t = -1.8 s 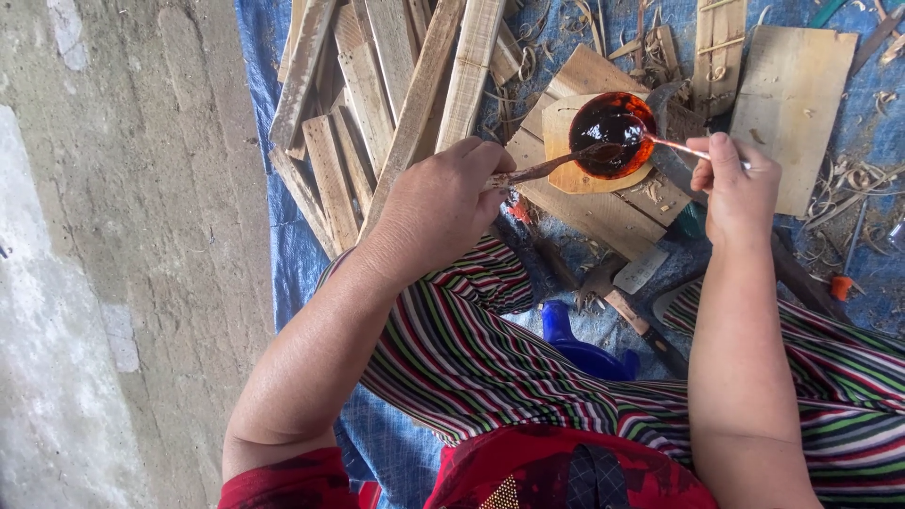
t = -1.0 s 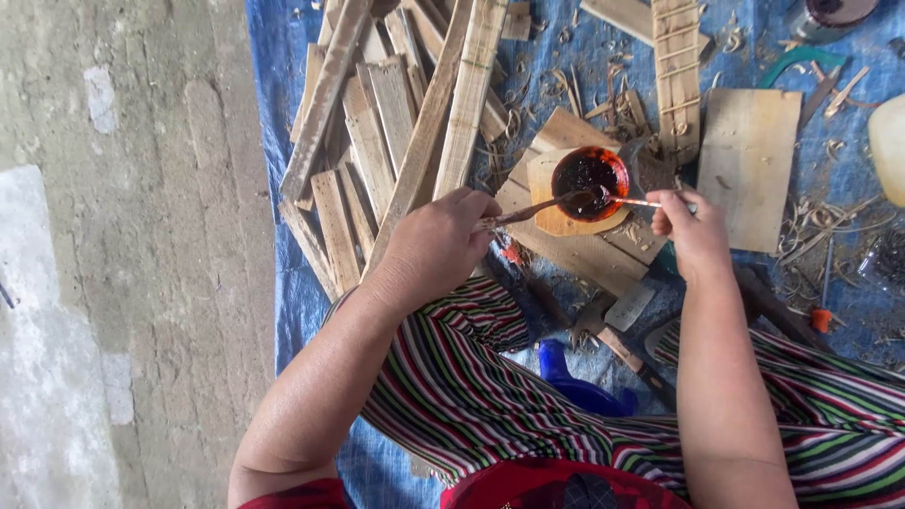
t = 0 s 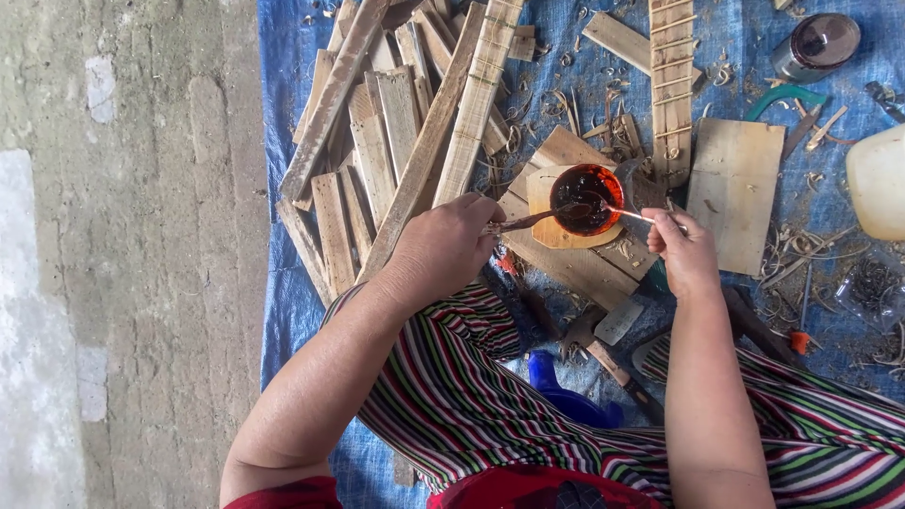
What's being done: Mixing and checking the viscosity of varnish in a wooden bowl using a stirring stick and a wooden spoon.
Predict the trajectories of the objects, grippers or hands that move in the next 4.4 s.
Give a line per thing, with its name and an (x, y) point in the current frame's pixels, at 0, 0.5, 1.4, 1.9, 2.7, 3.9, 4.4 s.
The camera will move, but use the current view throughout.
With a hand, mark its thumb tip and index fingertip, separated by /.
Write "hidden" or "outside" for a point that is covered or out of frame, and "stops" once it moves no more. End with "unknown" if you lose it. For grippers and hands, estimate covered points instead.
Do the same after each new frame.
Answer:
right hand: (656, 214)/(648, 210) (676, 203)/(660, 205) (671, 211)/(652, 216) (657, 210)/(650, 203) (635, 221)/(631, 215) (668, 201)/(656, 208) (631, 216)/(629, 212)

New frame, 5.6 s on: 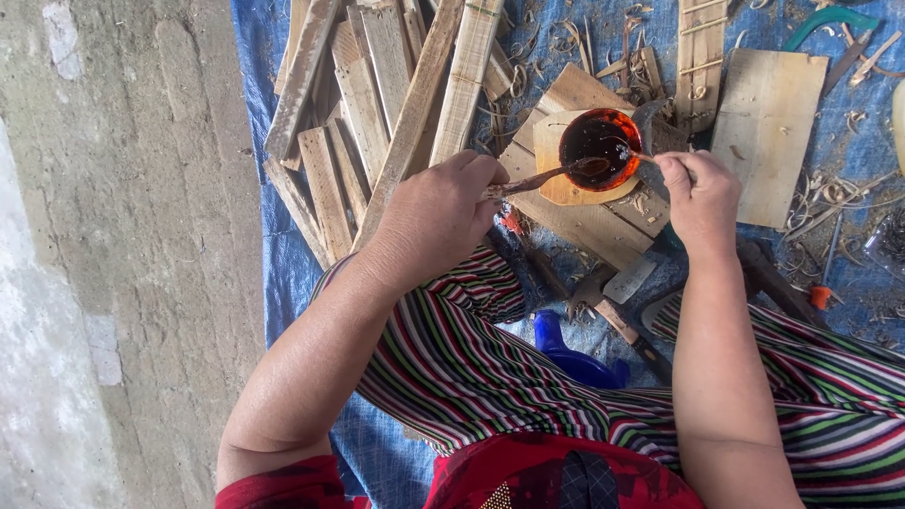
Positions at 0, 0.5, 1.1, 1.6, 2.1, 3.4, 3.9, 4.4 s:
thin-handled spoon: (645, 157) (652, 144) (645, 164) (650, 152) (647, 164) (661, 146) (656, 147) (651, 156)
right hand: (664, 153)/(659, 158) (674, 154)/(663, 148) (675, 154)/(659, 160) (672, 157)/(662, 154) (682, 150)/(661, 161) (699, 147)/(680, 148) (692, 150)/(674, 148) (686, 153)/(670, 154)

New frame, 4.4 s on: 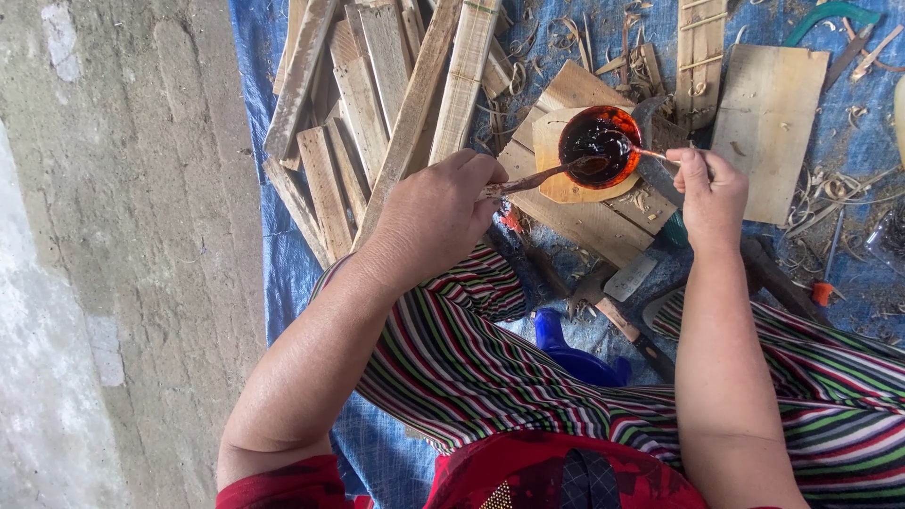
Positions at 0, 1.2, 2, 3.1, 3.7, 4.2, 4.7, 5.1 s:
right hand: (687, 151)/(671, 152) (691, 149)/(676, 154) (690, 151)/(675, 153) (691, 154)/(670, 161) (707, 145)/(687, 147) (686, 153)/(667, 164) (705, 144)/(688, 147) (679, 156)/(670, 150)

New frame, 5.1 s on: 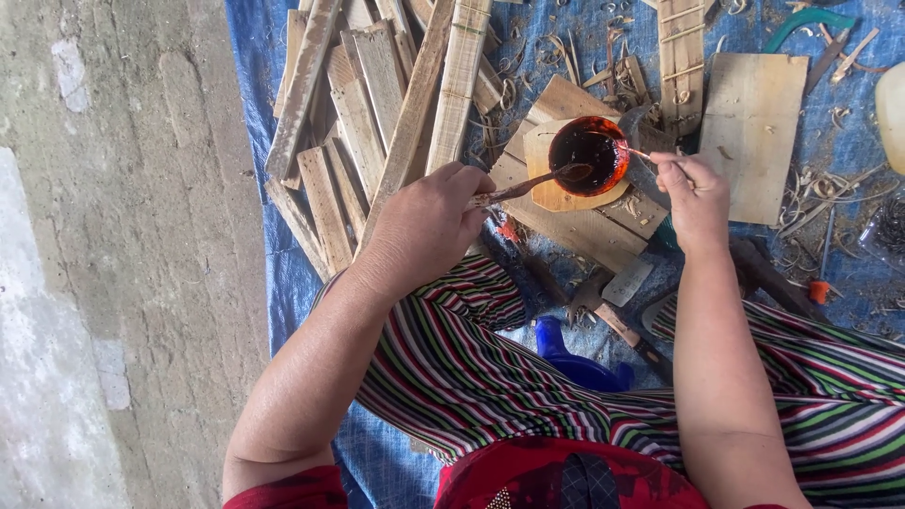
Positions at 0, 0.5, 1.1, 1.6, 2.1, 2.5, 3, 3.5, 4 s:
thin-handled spoon: (642, 154) (644, 171) (640, 152) (639, 175) (646, 148) (630, 163) (636, 151) (638, 170) (639, 149)

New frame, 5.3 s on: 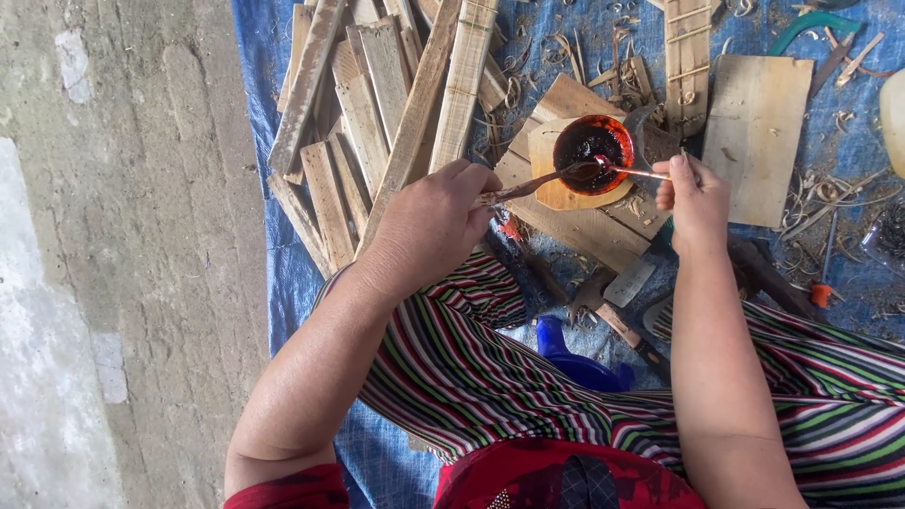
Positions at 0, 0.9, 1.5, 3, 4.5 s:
right hand: (676, 159)/(657, 164) (659, 159)/(650, 161) (642, 171)/(641, 165) (690, 158)/(645, 171) (662, 158)/(650, 162)

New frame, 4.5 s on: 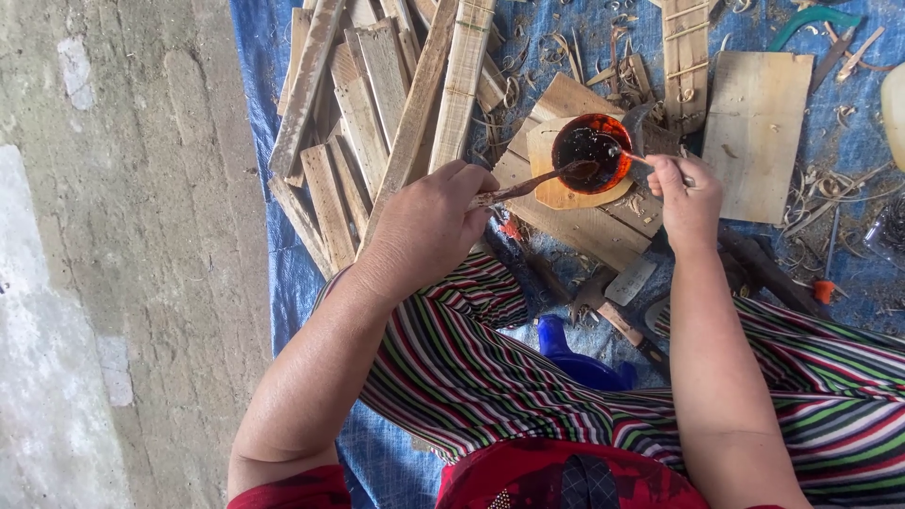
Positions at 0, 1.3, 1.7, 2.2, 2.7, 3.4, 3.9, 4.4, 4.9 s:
thin-handled spoon: (639, 158) (642, 151) (632, 175) (647, 158) (649, 155) (639, 162) (641, 157) (646, 164) (642, 154)
right hand: (661, 155)/(650, 159) (652, 163)/(650, 151) (666, 163)/(644, 168) (676, 156)/(661, 152) (680, 154)/(666, 153) (653, 165)/(653, 159) (667, 152)/(654, 157) (701, 147)/(662, 158) (661, 154)/(653, 153)

